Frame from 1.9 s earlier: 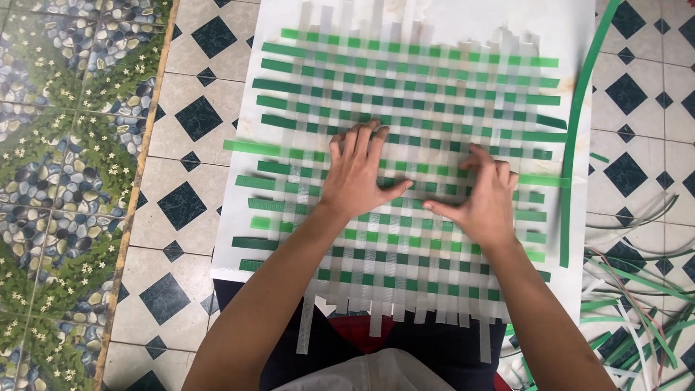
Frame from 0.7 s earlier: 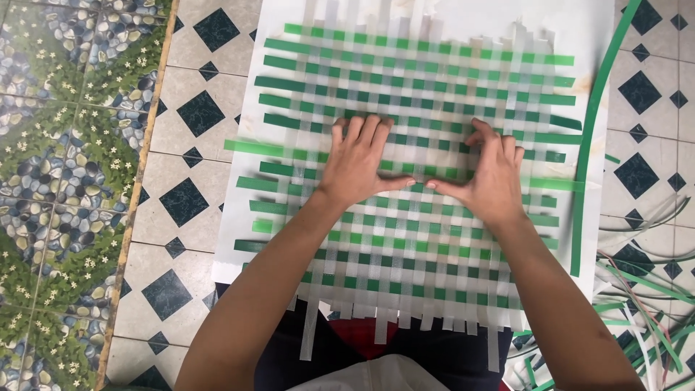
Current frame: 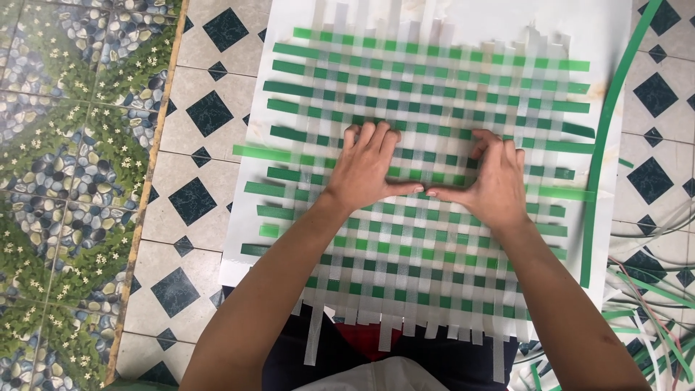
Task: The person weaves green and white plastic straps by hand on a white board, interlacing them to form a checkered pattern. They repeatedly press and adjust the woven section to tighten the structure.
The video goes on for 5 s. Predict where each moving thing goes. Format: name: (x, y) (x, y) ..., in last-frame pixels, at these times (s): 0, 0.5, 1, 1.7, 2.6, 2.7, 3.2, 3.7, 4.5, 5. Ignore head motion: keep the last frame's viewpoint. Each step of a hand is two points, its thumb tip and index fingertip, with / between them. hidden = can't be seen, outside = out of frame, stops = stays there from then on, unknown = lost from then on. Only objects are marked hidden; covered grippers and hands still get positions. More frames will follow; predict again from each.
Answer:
woven mat of green and white plastic straps: (418, 179) (417, 184) (416, 184) (416, 179) (417, 178) (415, 177) (413, 179) (413, 180) (413, 183) (401, 192)
left hand: (423, 189)/(395, 142) (421, 189)/(396, 142) (422, 173)/(408, 103) (430, 169)/(408, 119) (430, 165)/(408, 92) (428, 162)/(411, 86) (426, 155)/(424, 92) (423, 157)/(424, 100) (421, 156)/(424, 103) (423, 148)/(402, 84)
right hand: (429, 194)/(475, 132) (429, 194)/(477, 130) (419, 176)/(468, 110) (418, 174)/(462, 118) (417, 172)/(467, 101) (416, 164)/(463, 94) (413, 156)/(458, 91) (409, 159)/(457, 97) (408, 158)/(460, 101) (421, 131)/(471, 88)

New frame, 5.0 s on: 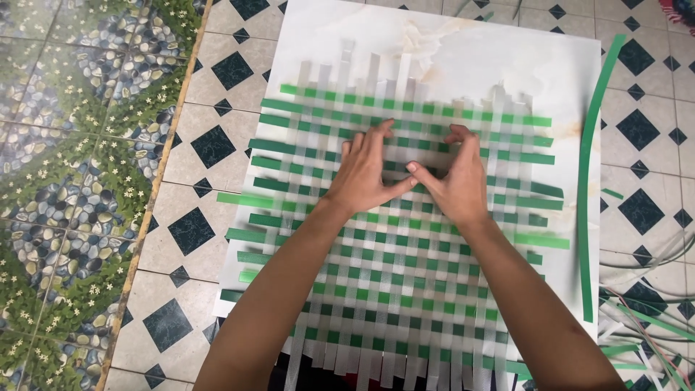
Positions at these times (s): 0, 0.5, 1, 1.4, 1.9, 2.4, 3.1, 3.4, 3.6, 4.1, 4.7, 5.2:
left hand: (412, 181)/(392, 123) (417, 177)/(416, 124) (412, 176)/(414, 129) (406, 164)/(371, 106) (381, 166)/(352, 122) (380, 167)/(352, 129) (379, 158)/(339, 96) (378, 161)/(352, 102) (380, 163)/(356, 105) (388, 161)/(369, 104) (390, 155)/(366, 114) (386, 142)/(355, 87)
right hand: (411, 166)/(455, 127) (406, 174)/(444, 128) (406, 175)/(443, 133) (406, 179)/(446, 133) (401, 182)/(441, 134) (400, 182)/(441, 136) (404, 174)/(444, 120) (402, 175)/(440, 119) (401, 175)/(439, 118) (395, 172)/(436, 115) (392, 171)/(433, 115) (396, 160)/(443, 97)

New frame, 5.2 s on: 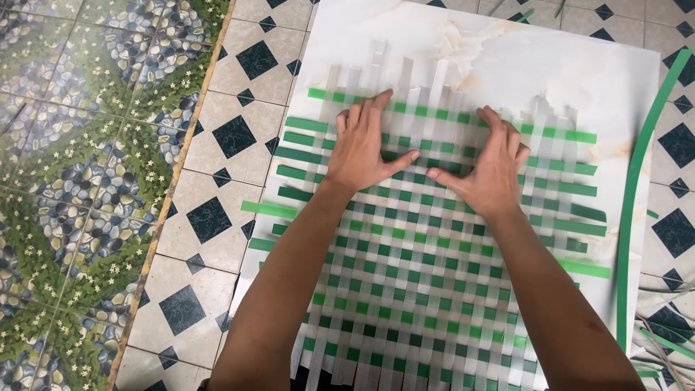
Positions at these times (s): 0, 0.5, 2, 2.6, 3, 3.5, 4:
left hand: (418, 154)/(390, 93) (417, 154)/(403, 95) (424, 153)/(414, 97) (431, 148)/(409, 106) (430, 148)/(408, 110) (430, 148)/(407, 113) (416, 150)/(404, 118)
right hand: (427, 173)/(485, 110) (424, 175)/(468, 115) (433, 154)/(488, 106) (434, 159)/(487, 111) (435, 157)/(485, 116) (434, 155)/(484, 119) (459, 165)/(497, 130)

